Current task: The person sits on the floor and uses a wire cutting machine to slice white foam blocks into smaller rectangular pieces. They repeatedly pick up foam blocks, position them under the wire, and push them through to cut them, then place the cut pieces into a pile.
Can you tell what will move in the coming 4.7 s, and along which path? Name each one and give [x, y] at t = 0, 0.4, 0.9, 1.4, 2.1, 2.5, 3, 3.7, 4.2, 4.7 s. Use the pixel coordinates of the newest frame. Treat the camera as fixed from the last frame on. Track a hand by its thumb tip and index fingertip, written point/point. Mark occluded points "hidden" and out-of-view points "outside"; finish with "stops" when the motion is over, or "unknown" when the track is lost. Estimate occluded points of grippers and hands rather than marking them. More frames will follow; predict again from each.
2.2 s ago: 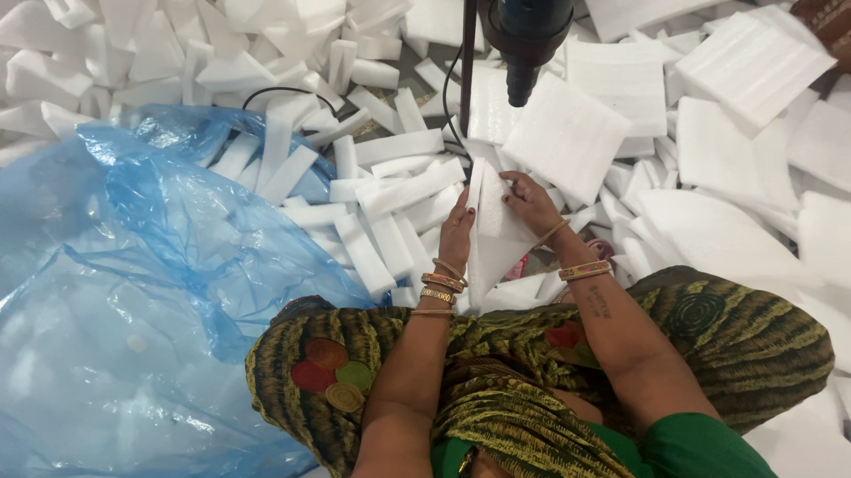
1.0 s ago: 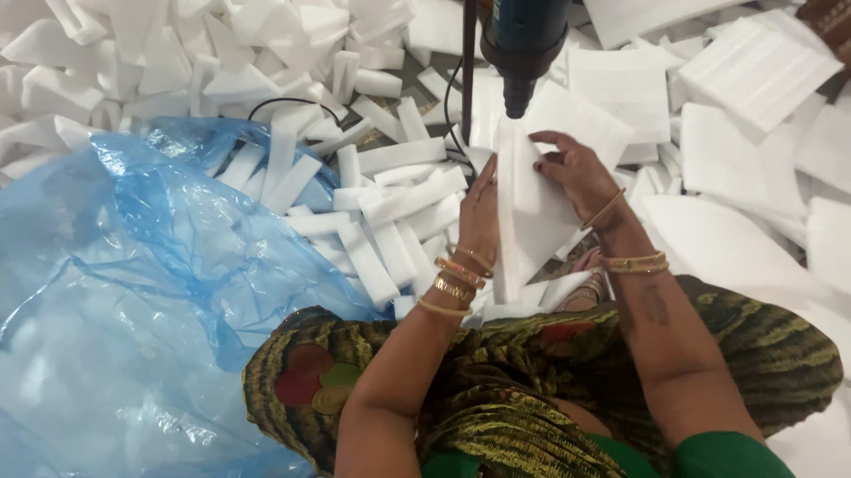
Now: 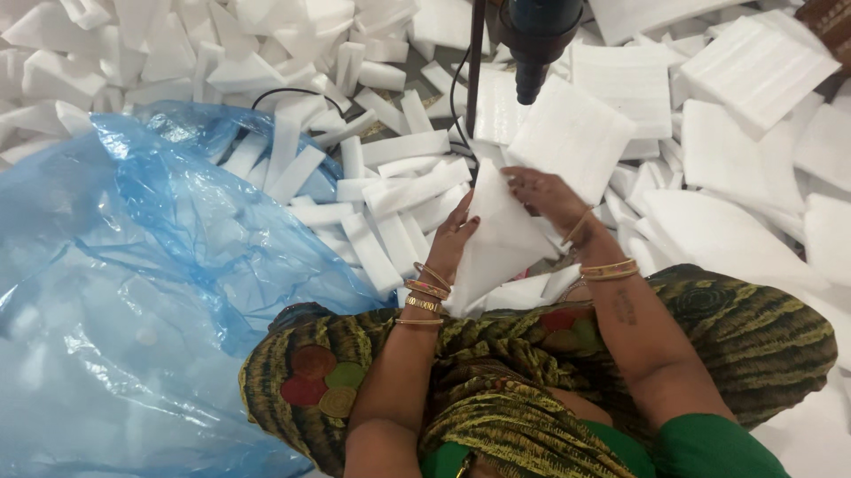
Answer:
folded white foam corner piece: [497, 236] [496, 241] [478, 243] [489, 227] [494, 243] [497, 243] [502, 206] [490, 160] [501, 229] [511, 253]
left hand: [478, 222]/[471, 192] [471, 215]/[478, 198] [468, 235]/[477, 220] [476, 228]/[448, 188] [487, 236]/[474, 197] [489, 236]/[479, 198] [494, 197]/[490, 159] [486, 135]/[484, 100] [494, 217]/[490, 182] [506, 237]/[502, 201]
right hand: [517, 189]/[507, 169] [628, 151]/[618, 132] [521, 198]/[504, 180] [524, 182]/[529, 158] [499, 197]/[488, 192] [504, 196]/[492, 189] [521, 155]/[504, 148] [513, 112]/[498, 105] [511, 183]/[494, 165] [522, 185]/[495, 174]

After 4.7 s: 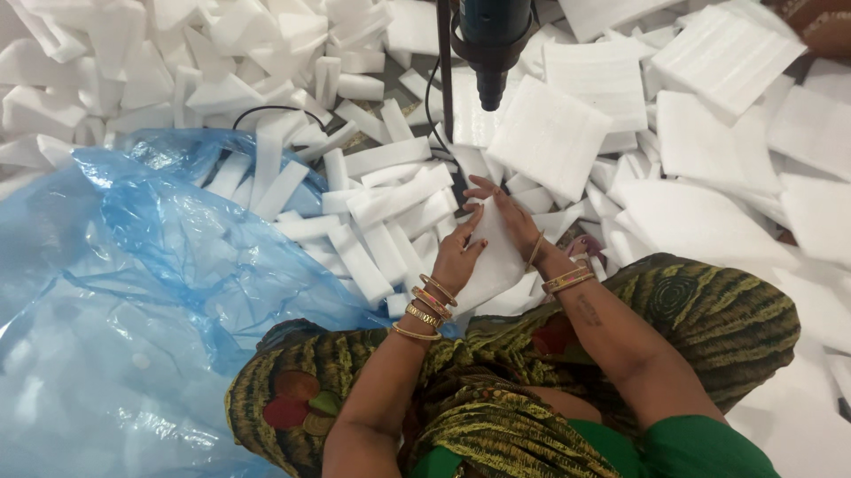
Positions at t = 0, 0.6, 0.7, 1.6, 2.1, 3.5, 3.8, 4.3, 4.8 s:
folded white foam corner piece: [492, 258] [468, 230] [461, 227] [476, 230] [482, 231] [486, 241] [487, 240] [484, 228] [458, 147]
left hand: [487, 242]/[481, 207] [458, 224]/[446, 188] [450, 217]/[439, 186] [466, 233]/[454, 193] [477, 241]/[465, 198] [470, 229]/[463, 200] [472, 231]/[463, 198] [473, 215]/[471, 185] [449, 122]/[449, 92]
right hand: [497, 190]/[472, 180] [489, 207]/[473, 191] [474, 228]/[468, 204] [498, 191]/[492, 174] [492, 190]/[481, 178] [487, 197]/[475, 187] [487, 193]/[477, 188] [494, 173]/[479, 171] [476, 95]/[469, 95]

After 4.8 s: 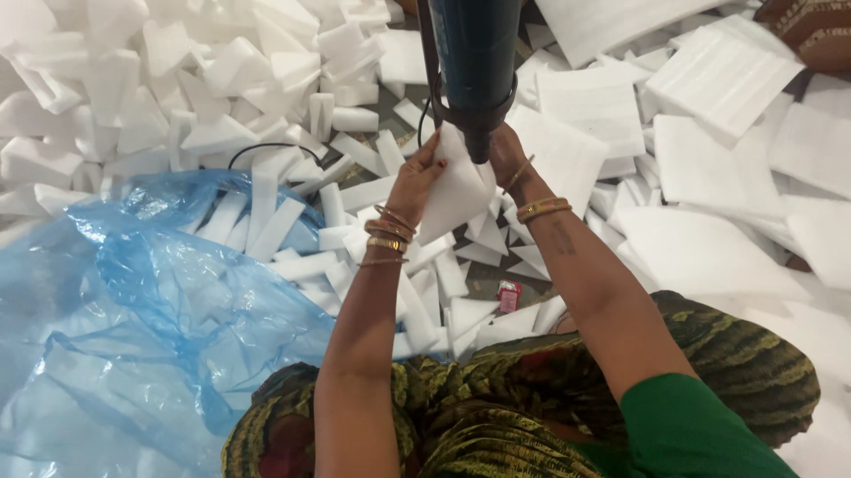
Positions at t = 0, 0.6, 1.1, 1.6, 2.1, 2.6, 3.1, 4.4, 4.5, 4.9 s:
folded white foam corner piece: [456, 186] [481, 254] [493, 291] [500, 302] [480, 278] [481, 262] hidden hidden hidden hidden
long white foam strip: hidden hidden hidden hidden hidden hidden hidden [414, 286] [412, 270] [438, 227]
white foam triangle: hidden hidden hidden hidden hidden hidden hidden [523, 280] [522, 280] [495, 225]
left hand: [445, 163]/[444, 131] [469, 238]/[463, 205] [482, 271]/[479, 234] [493, 284]/[498, 246] [473, 270]/[474, 230] [460, 282]/[458, 246] [284, 193]/[284, 181] [416, 299]/[401, 273] [418, 284]/[404, 256] [428, 256]/[415, 213]
right hand: [472, 133]/[464, 132] [484, 201]/[464, 192] [494, 221]/[465, 210] [510, 206]/[475, 198] [497, 250]/[482, 223] [505, 235]/[497, 212] [504, 273]/[504, 264] [540, 278]/[539, 265] [535, 279]/[538, 268] [502, 226]/[503, 210]

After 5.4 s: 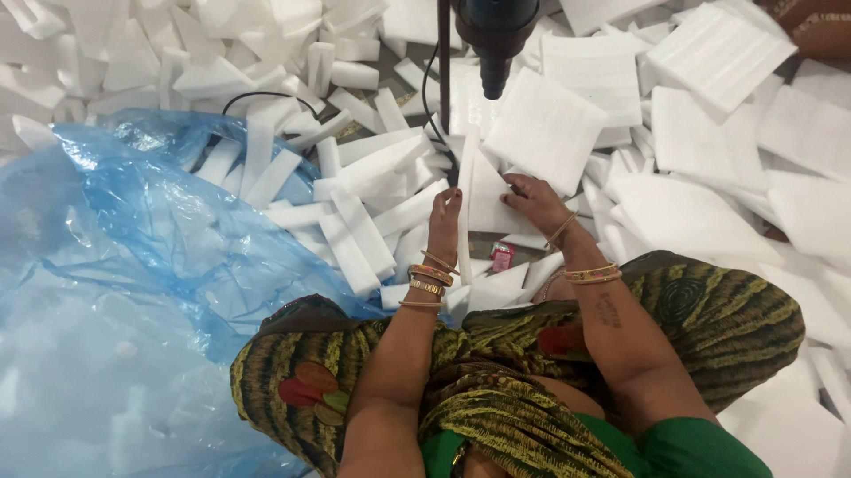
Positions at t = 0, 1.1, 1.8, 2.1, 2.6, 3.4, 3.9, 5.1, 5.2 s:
long white foam strip: [467, 206] [463, 228] [474, 221] [487, 177] [491, 211] [473, 244] [449, 209] [446, 244] [447, 244]
white foam triangle: [495, 202] [494, 204] [498, 195] [509, 149] [513, 184] [493, 207] [484, 206] [476, 260] [476, 260]
left hand: [457, 194]/[461, 193] [460, 206]/[450, 170] [462, 189]/[462, 160] [468, 123]/[478, 104] [472, 169]/[476, 141] [460, 205]/[454, 178] [412, 199]/[416, 188] [438, 210]/[432, 198] [440, 212]/[433, 200]
right hand: [502, 200]/[500, 182] [514, 210]/[505, 179] [504, 199]/[495, 163] [513, 142]/[503, 111] [522, 179]/[510, 145] [499, 207]/[485, 173] [489, 214]/[482, 198] [543, 274]/[529, 247] [538, 268]/[523, 241]

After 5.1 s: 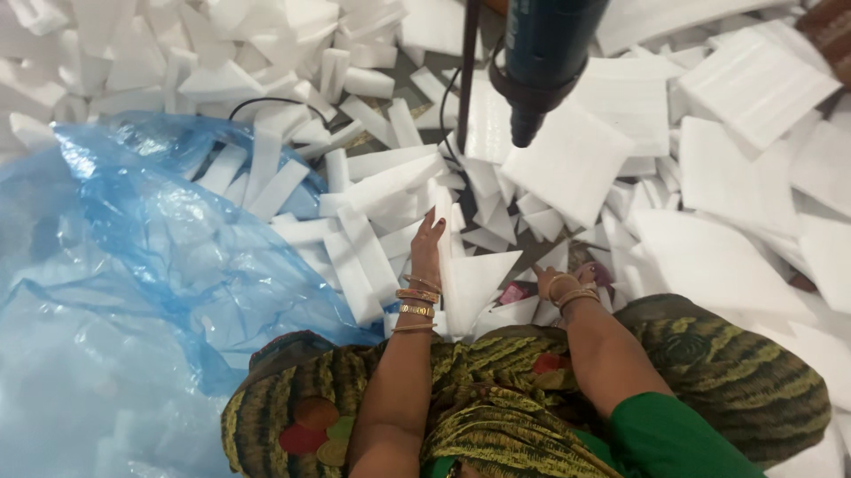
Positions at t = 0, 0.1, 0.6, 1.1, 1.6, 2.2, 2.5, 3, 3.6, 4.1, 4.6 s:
long white foam strip: [447, 259] [448, 259] [458, 259] [459, 250] [477, 263] [481, 264] [494, 235] [512, 222] [480, 286] [483, 293] [481, 298]
white foam triangle: [477, 279] [477, 279] [485, 285] [494, 274] [508, 291] [512, 292] [524, 264] [546, 250] [512, 307] [515, 308] [506, 307]
white foam triangle: hidden hidden [564, 250] [545, 202] [508, 230] [512, 232] [521, 203] [545, 183] [500, 246] [513, 250] [487, 245]
left hand: [441, 223]/[435, 207] [443, 225]/[436, 209] [455, 222]/[451, 208] [456, 210]/[456, 189] [472, 218]/[470, 191] [474, 219]/[475, 195] [480, 182]/[497, 171] [507, 159]/[514, 133] [464, 234]/[467, 207] [489, 245]/[477, 207] [482, 243]/[511, 230]
right hand: [545, 292]/[533, 261] [541, 285]/[527, 255] [540, 270]/[541, 260] [572, 211]/[558, 171] [520, 245]/[516, 203] [523, 245]/[515, 206] [532, 215]/[525, 179] [559, 187]/[550, 150] [511, 252]/[500, 212] [512, 248]/[499, 206] [539, 234]/[511, 206]

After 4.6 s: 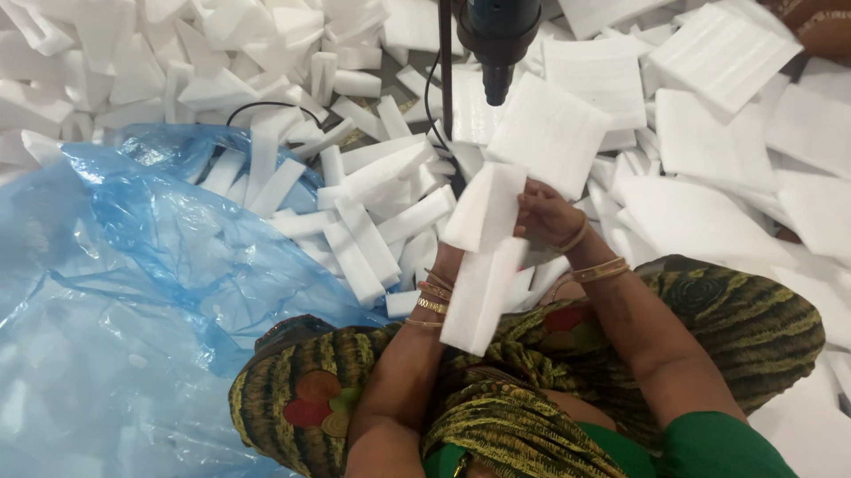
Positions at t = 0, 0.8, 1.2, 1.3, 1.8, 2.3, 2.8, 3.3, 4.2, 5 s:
long white foam strip: [479, 263] [489, 216] [497, 226] [498, 226] [500, 229] [504, 233] [506, 230] [507, 232] [469, 146] [516, 226]
left hand: [473, 210]/[500, 199] [480, 206]/[458, 166] [492, 221]/[481, 182] [492, 220]/[482, 184] [503, 230]/[480, 183] [501, 231]/[485, 188] [503, 229]/[477, 193] [507, 241]/[489, 193] [464, 143]/[452, 93] [512, 226]/[499, 176]
right hand: [523, 194]/[497, 175] [525, 158]/[523, 141] [508, 179]/[497, 170] [507, 179]/[496, 170] [506, 182]/[494, 173] [507, 181]/[493, 177] [510, 177]/[497, 172] [510, 179]/[493, 178] [479, 91]/[466, 90] [516, 169]/[492, 157]

